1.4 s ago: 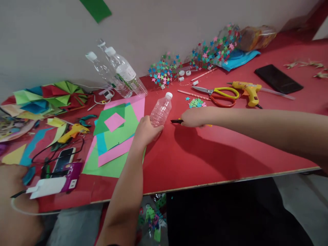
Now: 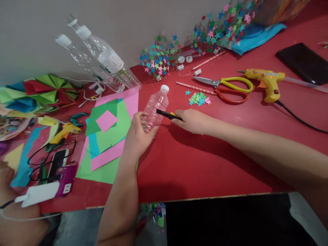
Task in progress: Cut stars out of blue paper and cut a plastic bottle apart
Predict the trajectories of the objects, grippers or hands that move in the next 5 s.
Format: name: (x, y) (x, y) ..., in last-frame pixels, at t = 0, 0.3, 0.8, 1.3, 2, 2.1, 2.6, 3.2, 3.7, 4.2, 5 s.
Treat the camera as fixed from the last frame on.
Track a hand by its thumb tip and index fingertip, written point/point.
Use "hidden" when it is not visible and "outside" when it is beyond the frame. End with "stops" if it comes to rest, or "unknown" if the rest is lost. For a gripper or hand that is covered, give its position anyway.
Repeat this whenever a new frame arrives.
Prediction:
clear plastic bottle with white cap: (155, 109) (157, 109) (156, 110) (156, 110) (158, 109) (158, 109) (159, 108) (156, 111) (157, 110) (150, 114) (159, 113)
yellow utility knife: (173, 116) (172, 117) (173, 117) (173, 119) (172, 121) (173, 121) (173, 121) (172, 123) (171, 124) (166, 124) (170, 125)
left hand: (156, 127)/(146, 114) (157, 128)/(151, 114) (157, 126)/(149, 111) (156, 127)/(150, 109) (160, 128)/(152, 110) (160, 128)/(153, 111) (161, 128)/(153, 112) (156, 125)/(146, 114) (158, 129)/(144, 113) (152, 126)/(141, 117) (160, 129)/(147, 114)
right hand: (174, 120)/(176, 121) (173, 121)/(175, 122) (173, 121)/(176, 122) (174, 123)/(177, 124) (185, 123)/(181, 124) (182, 123)/(181, 124) (182, 123)/(181, 125) (176, 126)/(178, 128) (181, 127)/(179, 127) (176, 126)/(174, 126) (181, 127)/(179, 129)

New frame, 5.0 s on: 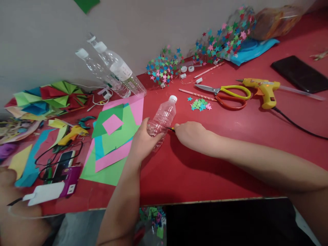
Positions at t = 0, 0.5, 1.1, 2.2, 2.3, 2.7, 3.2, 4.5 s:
clear plastic bottle with white cap: (163, 118) (174, 111) (174, 111) (174, 111) (174, 111) (174, 111) (164, 107) (178, 116)
clear plastic bottle bottom half: hidden (158, 136) (160, 137) (149, 200) (133, 245) hidden hidden hidden
yellow utility knife: (173, 128) (177, 125) (176, 126) (211, 133) (212, 134) (208, 131) (223, 105) (232, 87)
left hand: (163, 132)/(151, 118) (164, 130)/(157, 121) (162, 129)/(158, 124) (147, 221)/(168, 177) outside/(158, 208) (165, 129)/(156, 115) (172, 115)/(158, 108) (184, 124)/(182, 110)
right hand: (184, 131)/(181, 133) (186, 126)/(186, 129) (186, 128)/(186, 131) (209, 138)/(207, 134) (208, 138)/(206, 133) (206, 135)/(203, 131) (221, 110)/(217, 104) (222, 105)/(219, 106)

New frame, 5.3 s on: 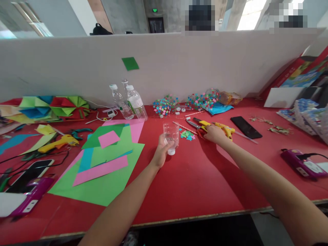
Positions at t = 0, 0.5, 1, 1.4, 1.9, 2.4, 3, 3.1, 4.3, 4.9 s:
clear plastic bottle with white cap: (171, 137) (177, 139) (186, 149) (185, 149) (182, 144) (188, 153) (184, 150) (184, 149) (175, 138) (166, 136)
scissors with yellow and red handles: (200, 128) (209, 129) (208, 133) (212, 133) (219, 129) (221, 131) (222, 129) (220, 129) (213, 132) (196, 144)
left hand: (174, 141)/(169, 135) (180, 150)/(172, 135) (186, 157)/(182, 142) (185, 157)/(180, 142) (183, 149)/(181, 143) (189, 155)/(187, 151) (186, 159)/(180, 144) (185, 159)/(180, 142) (179, 148)/(167, 131) (172, 146)/(157, 131)
right hand: (202, 132)/(204, 130) (203, 137)/(205, 141) (199, 147)/(201, 145) (199, 147)/(201, 144) (200, 141)/(205, 145) (201, 142)/(205, 150) (200, 146)/(204, 145) (199, 147)/(203, 145) (198, 148)/(207, 145) (194, 154)/(205, 155)

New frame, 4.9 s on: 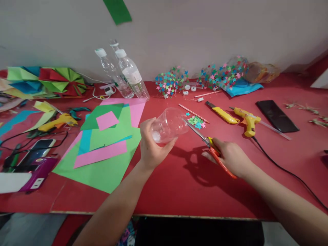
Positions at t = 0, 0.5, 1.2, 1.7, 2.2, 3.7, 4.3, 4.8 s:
clear plastic bottle with white cap: (169, 126) (168, 125) (175, 130) (172, 128) (173, 132) (173, 130) (171, 132) (171, 135)
left hand: (175, 138)/(155, 119) (177, 139)/(157, 120) (180, 143)/(165, 122) (176, 143)/(164, 122) (178, 148)/(170, 125) (173, 146)/(168, 123) (175, 149)/(170, 126) (172, 153)/(170, 129)

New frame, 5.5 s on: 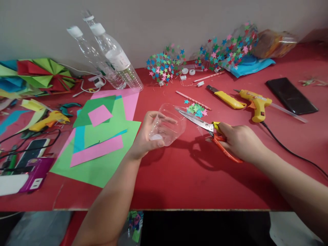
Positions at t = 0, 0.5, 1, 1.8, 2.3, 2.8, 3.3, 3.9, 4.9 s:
left hand: (164, 145)/(163, 118) (168, 143)/(169, 119) (158, 143)/(168, 119) (150, 137)/(171, 125) (158, 131)/(163, 114) (161, 141)/(165, 120) (163, 144)/(170, 124) (159, 144)/(171, 127) (146, 123)/(166, 124)

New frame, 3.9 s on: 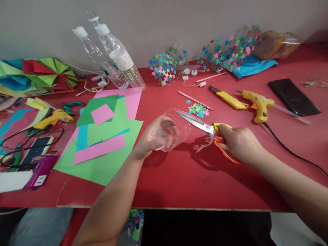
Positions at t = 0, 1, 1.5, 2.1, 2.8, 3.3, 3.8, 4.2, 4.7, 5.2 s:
clear plastic bottle with white cap: (171, 130) (166, 129) (170, 128) (168, 130) (169, 132) (165, 129) (168, 119) (165, 117) (167, 120) (154, 112)
scissors with yellow and red handles: (214, 132) (213, 133) (212, 132) (213, 133) (212, 134) (216, 129) (215, 127) (214, 128) (218, 123) (217, 124)
left hand: (163, 143)/(173, 126) (149, 122)/(168, 123) (150, 123)/(171, 125) (149, 123)/(173, 128) (151, 123)/(175, 129) (145, 115)/(174, 125) (159, 121)/(172, 115) (168, 129)/(167, 113) (162, 118)/(169, 118) (167, 120)/(155, 111)

